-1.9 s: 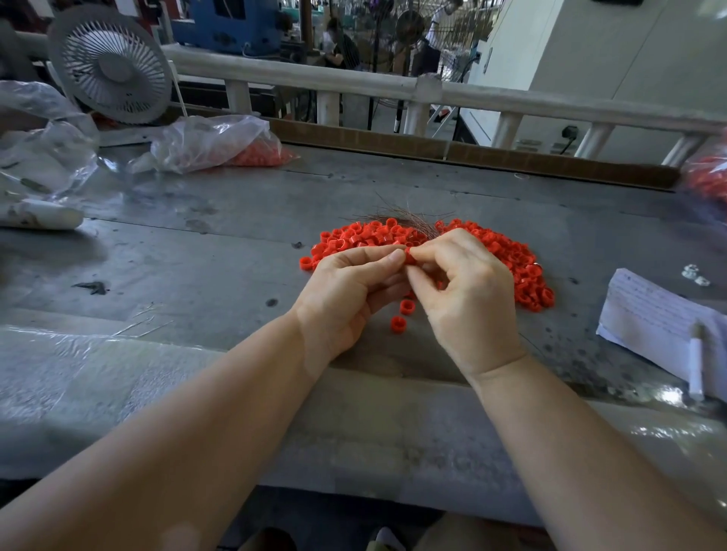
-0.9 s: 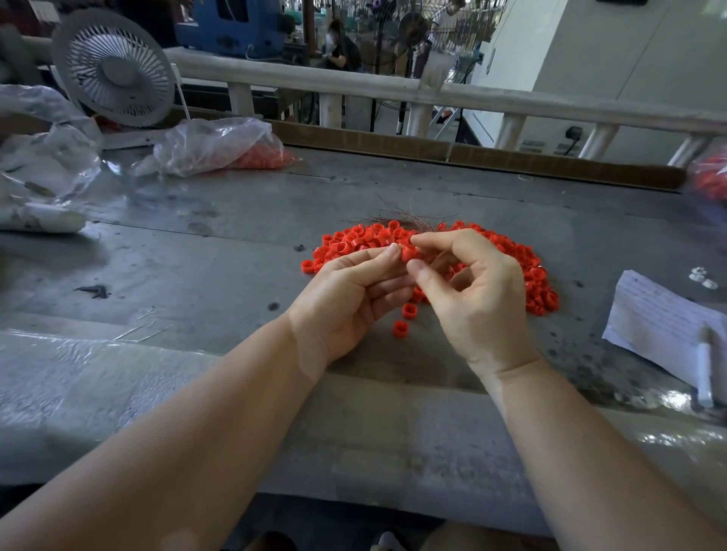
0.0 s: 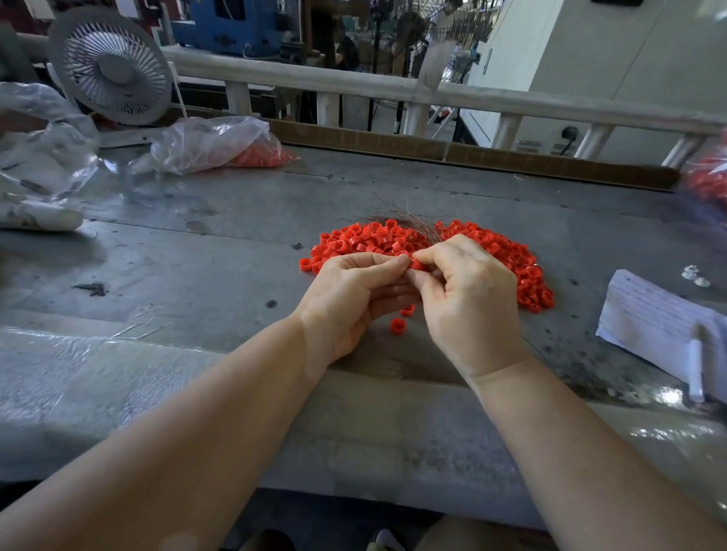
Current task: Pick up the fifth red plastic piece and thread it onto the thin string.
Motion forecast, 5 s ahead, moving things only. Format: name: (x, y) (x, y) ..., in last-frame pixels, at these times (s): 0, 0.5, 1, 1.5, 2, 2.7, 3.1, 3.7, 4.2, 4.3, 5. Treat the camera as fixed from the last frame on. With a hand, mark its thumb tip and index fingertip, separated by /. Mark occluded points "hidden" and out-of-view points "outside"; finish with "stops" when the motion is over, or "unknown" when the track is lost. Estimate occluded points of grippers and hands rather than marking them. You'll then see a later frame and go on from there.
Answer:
red plastic ring piece: (411, 262) (412, 262) (408, 252) (412, 248) (409, 252) (406, 256) (410, 252) (411, 249) (408, 252) (406, 254) (407, 260)
left hand: (410, 260)/(415, 270) (414, 259)/(417, 268) (403, 256)/(418, 251) (410, 260)/(420, 243) (424, 272)/(434, 247) (408, 261)/(408, 250) (409, 260)/(413, 243) (410, 262)/(404, 258) (401, 249)/(398, 253) (400, 253)/(398, 253) (403, 268)/(410, 253)
right hand: (413, 266)/(419, 263) (418, 262)/(421, 266) (404, 259)/(410, 240) (415, 248)/(415, 239) (409, 255)/(404, 248) (407, 261)/(405, 250) (414, 254)/(414, 247) (413, 254)/(416, 246) (412, 254)/(414, 249) (411, 255)/(411, 248) (408, 263)/(407, 258)

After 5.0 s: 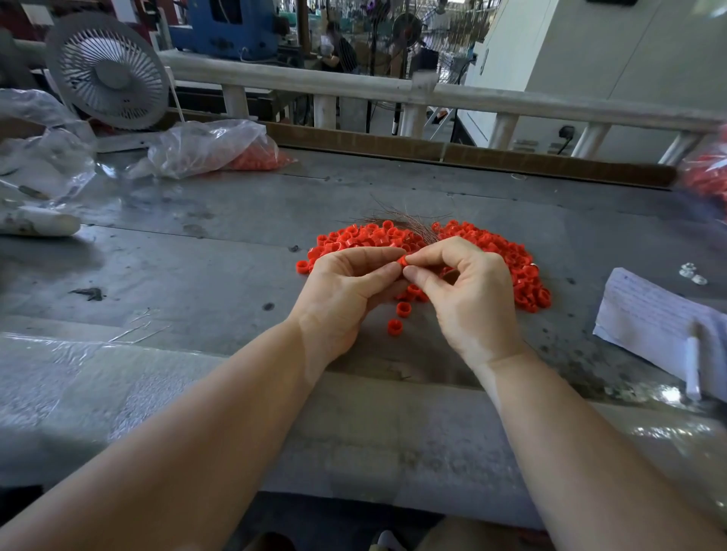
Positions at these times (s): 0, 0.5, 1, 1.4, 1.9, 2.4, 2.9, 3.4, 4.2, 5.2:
right hand: (405, 264)/(404, 259) (424, 242)/(428, 242) (424, 241)/(431, 246) (421, 248)/(430, 244) (426, 244)/(428, 243) (429, 246)/(428, 237) (423, 247)/(432, 244) (408, 261)/(415, 252) (404, 262)/(409, 259) (431, 244)/(437, 235)

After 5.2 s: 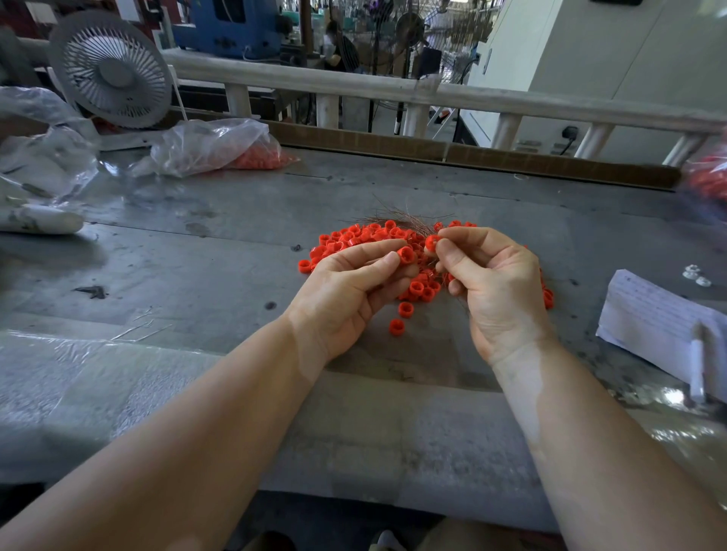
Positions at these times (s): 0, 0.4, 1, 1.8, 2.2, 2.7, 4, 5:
small red plastic cap piece: (432, 243) (430, 242) (428, 242) (435, 243) (436, 243) (429, 246) (413, 252) (409, 262)
right hand: (434, 244)/(440, 235) (432, 243)/(438, 234) (431, 243)/(437, 233) (433, 244)/(433, 230) (435, 243)/(435, 229) (429, 245)/(432, 231) (410, 254)/(414, 247) (400, 269)/(406, 262)

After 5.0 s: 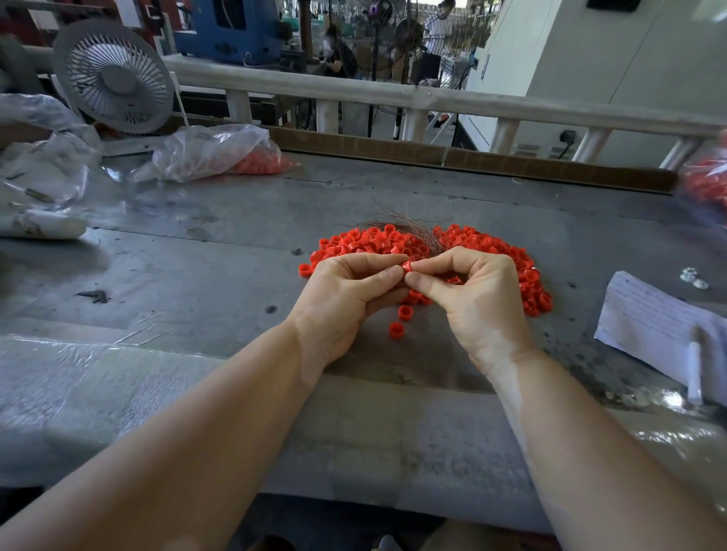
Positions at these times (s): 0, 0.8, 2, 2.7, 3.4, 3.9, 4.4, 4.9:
left hand: (400, 273)/(408, 263) (398, 265)/(408, 249) (400, 267)/(409, 254) (401, 276)/(412, 255) (407, 288)/(420, 256) (403, 300)/(417, 258) (404, 295)/(419, 260) (411, 268)/(429, 259)
right hand: (401, 274)/(407, 267) (416, 256)/(420, 251) (412, 259)/(415, 257) (409, 268)/(414, 268) (417, 271)/(419, 271) (423, 273)/(426, 272) (439, 269)/(430, 261) (435, 274)/(426, 266)

